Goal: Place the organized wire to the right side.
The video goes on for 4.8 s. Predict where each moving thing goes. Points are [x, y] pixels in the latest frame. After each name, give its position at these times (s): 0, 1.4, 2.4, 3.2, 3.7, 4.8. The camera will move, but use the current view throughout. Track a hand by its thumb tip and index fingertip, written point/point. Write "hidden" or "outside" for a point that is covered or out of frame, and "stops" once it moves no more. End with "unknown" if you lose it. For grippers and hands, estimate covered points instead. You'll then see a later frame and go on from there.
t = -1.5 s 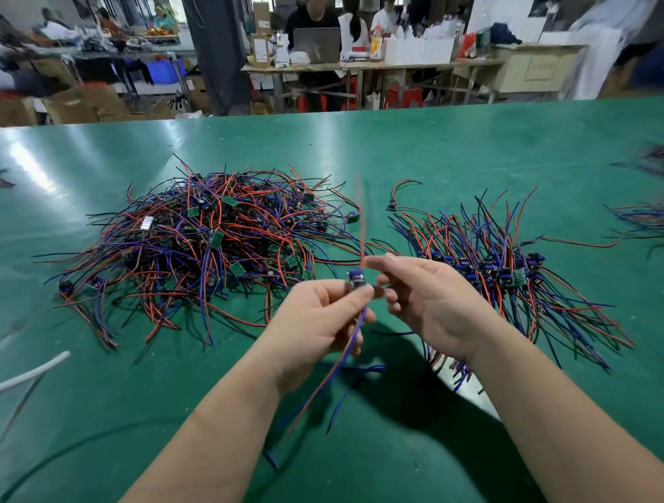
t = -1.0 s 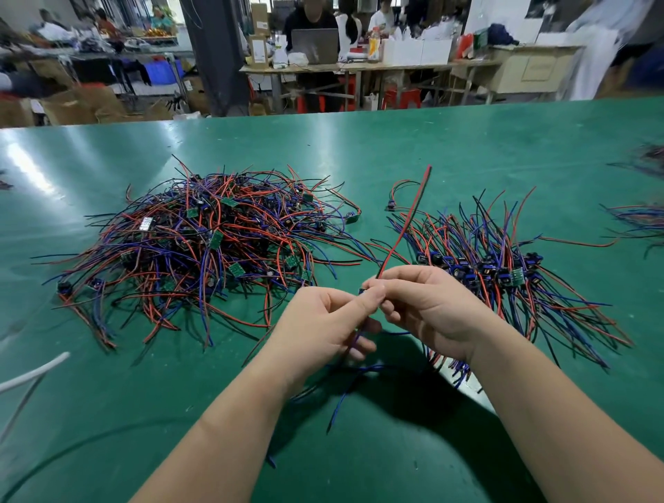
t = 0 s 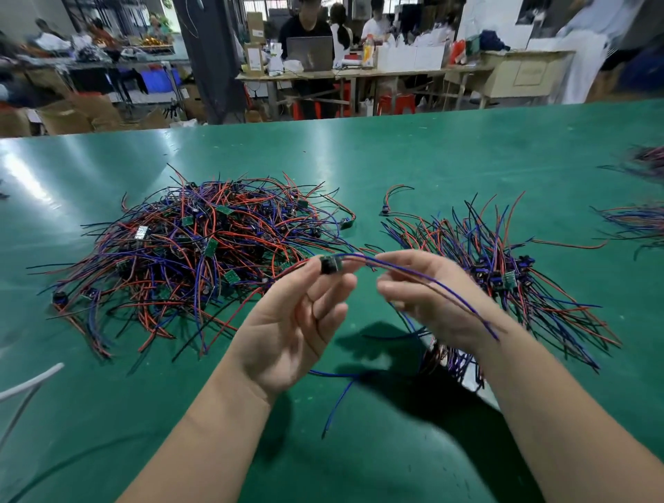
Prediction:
small circuit module with red, blue and black wires: [332, 265] [338, 351] [494, 271] hidden hidden hidden
small circuit module with red, blue and black wires: hidden hidden [299, 303] [389, 268] [366, 300] [357, 315]
left hand: [326, 267]/[353, 258] [369, 339]/[357, 346] [304, 300]/[294, 281] [376, 311]/[376, 325] [387, 315]/[376, 296] [365, 303]/[365, 316]
right hand: [379, 289]/[374, 263] [474, 225]/[442, 236] [487, 265]/[496, 256] [394, 257]/[379, 246] [361, 280]/[359, 286] [471, 239]/[474, 231]

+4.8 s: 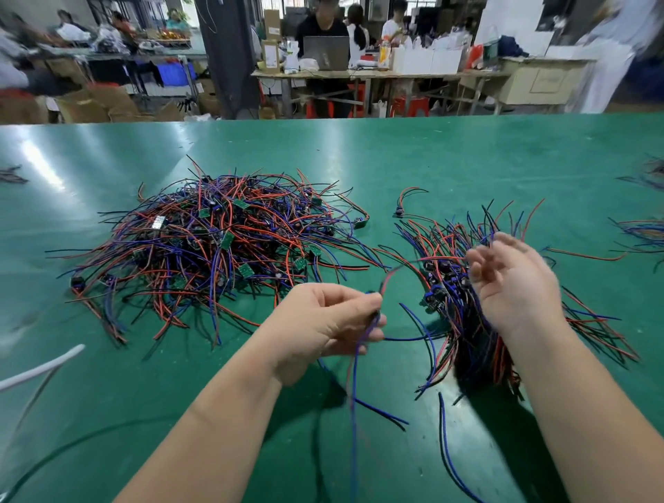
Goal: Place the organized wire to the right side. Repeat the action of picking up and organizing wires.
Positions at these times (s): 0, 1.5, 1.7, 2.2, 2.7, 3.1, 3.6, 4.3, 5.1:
small circuit module with red, blue and black wires: [375, 314] [412, 307] [398, 319] [422, 368] [361, 305] [377, 297] [522, 253] hidden hidden
small circuit module with red, blue and black wires: hidden hidden hidden hidden hidden hidden hidden [339, 277] [358, 277]
left hand: [384, 302]/[382, 316] [342, 262]/[369, 289] [401, 295]/[416, 325] [427, 352]/[432, 371] [373, 286]/[391, 302] [353, 271]/[400, 317] [323, 296]/[317, 272] [341, 283]/[348, 267] [350, 276]/[362, 291]
right hand: [489, 244]/[492, 236] [405, 274]/[378, 285] [384, 286]/[369, 300] [498, 233]/[484, 241] [388, 276]/[383, 268] [364, 305]/[373, 294] [516, 249]/[511, 240] [407, 278]/[396, 281] [350, 335]/[338, 339]

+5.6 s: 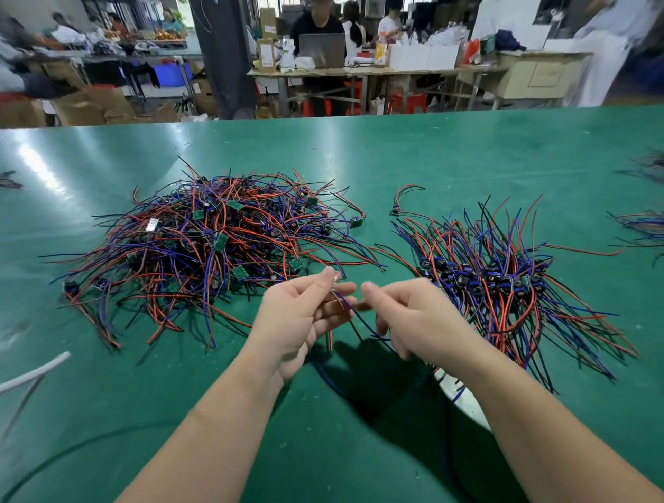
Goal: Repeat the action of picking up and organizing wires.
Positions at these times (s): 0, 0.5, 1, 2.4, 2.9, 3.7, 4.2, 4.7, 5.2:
small circuit module with red, blue and black wires: [334, 282] [374, 319] [374, 300] [396, 323] [396, 342] [360, 353] [326, 280] [359, 285] [462, 275]
left hand: [335, 269]/[347, 282] [384, 307]/[394, 323] [375, 295]/[398, 296] [411, 332]/[404, 338] [412, 353]/[402, 360] [385, 341]/[369, 347] [328, 264]/[329, 279] [358, 287]/[359, 291] [340, 299]/[340, 293]
right hand: [357, 283]/[377, 327] [393, 272]/[392, 275] [430, 255]/[434, 242] [384, 306]/[368, 301] [387, 327]/[392, 328] [461, 234]/[460, 220] [366, 281]/[367, 250] [355, 293]/[355, 278] [456, 272]/[454, 269]

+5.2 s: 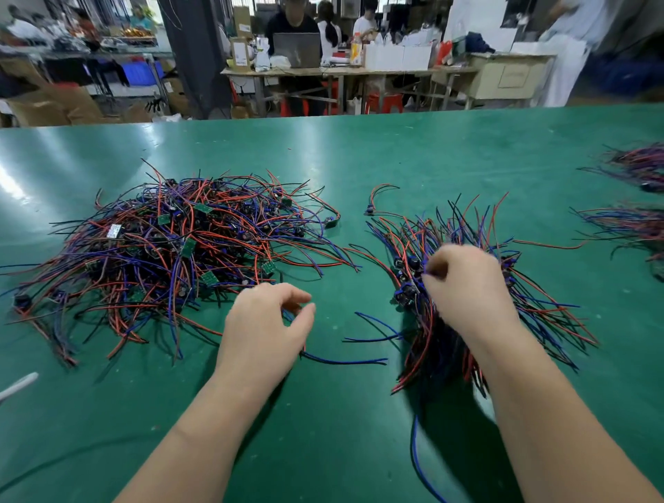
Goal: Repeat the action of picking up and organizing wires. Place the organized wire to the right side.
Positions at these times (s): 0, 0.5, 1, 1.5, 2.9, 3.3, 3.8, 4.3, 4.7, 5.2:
small circuit module with red, blue and black wires: hidden hidden [314, 301] [264, 301] [306, 267] [338, 290] [332, 303] [341, 305] [341, 300] [349, 310]
left hand: [312, 303]/[311, 296] [292, 310]/[295, 297] [319, 297]/[323, 277] [279, 303]/[267, 284] [286, 253]/[318, 264] [345, 300]/[342, 287] [368, 318]/[331, 300] [363, 321]/[340, 302] [345, 302]/[345, 300] [350, 313]/[349, 321]
right hand: [427, 271]/[426, 268] [410, 272]/[408, 263] [357, 296]/[346, 286] [350, 310]/[347, 275] [331, 368]/[318, 347] [354, 299]/[331, 290] [347, 300]/[332, 280] [341, 288]/[327, 289] [345, 291]/[345, 262] [346, 290]/[339, 289]

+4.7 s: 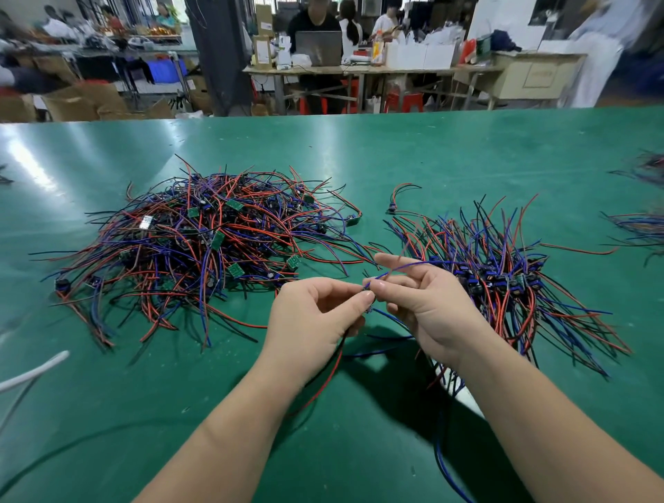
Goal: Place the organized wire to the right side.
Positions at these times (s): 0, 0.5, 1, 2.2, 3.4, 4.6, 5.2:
small circuit module with red, blue and black wires: [367, 296] [374, 306] [373, 327] [367, 291] [346, 283] hidden hidden
left hand: [371, 298]/[371, 295] [375, 309]/[374, 316] [379, 315]/[376, 314] [370, 263]/[360, 293] [359, 282]/[347, 284] [265, 287]/[260, 256] [241, 229]/[244, 226]
right hand: [372, 287]/[371, 259] [371, 286]/[364, 285] [489, 233]/[484, 226] [370, 283]/[377, 287] [348, 306]/[339, 275] [395, 299]/[398, 287] [393, 283]/[385, 283]

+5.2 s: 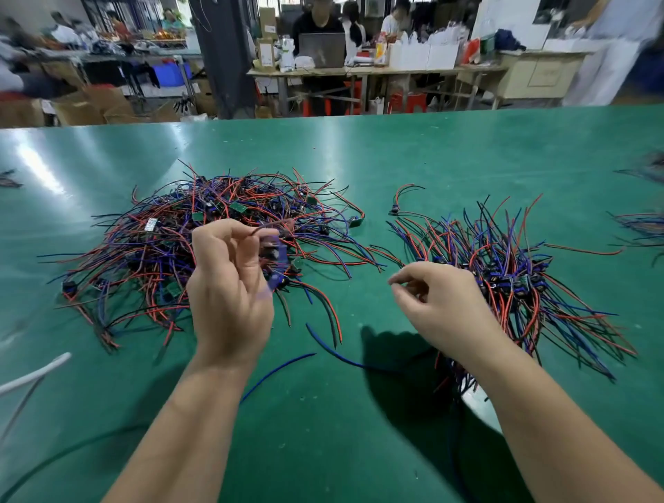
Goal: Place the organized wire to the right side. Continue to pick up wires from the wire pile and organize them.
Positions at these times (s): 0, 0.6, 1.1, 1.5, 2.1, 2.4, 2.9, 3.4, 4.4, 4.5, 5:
small circuit module with red, blue and black wires: [270, 252] [353, 291] [461, 251] [381, 291] [380, 305] [390, 332] [392, 353] [351, 268] [420, 262] [393, 280] [365, 308]
left hand: [244, 231]/[247, 229] [355, 260]/[347, 278] [259, 245]/[278, 247] [388, 302]/[376, 304] [377, 300]/[374, 326] [389, 326]/[389, 350] [396, 351]/[381, 373] [352, 273]/[360, 272] [343, 274]/[351, 252] [351, 263]/[356, 267] [381, 312]/[376, 300]
right hand: [396, 284]/[388, 284] [341, 308]/[351, 291] [454, 235]/[431, 231] [379, 276]/[370, 270] [375, 287]/[368, 275] [386, 299]/[376, 282] [446, 244]/[438, 246] [393, 276]/[386, 264] [416, 243]/[411, 255] [398, 255]/[397, 269] [382, 271]/[384, 280]

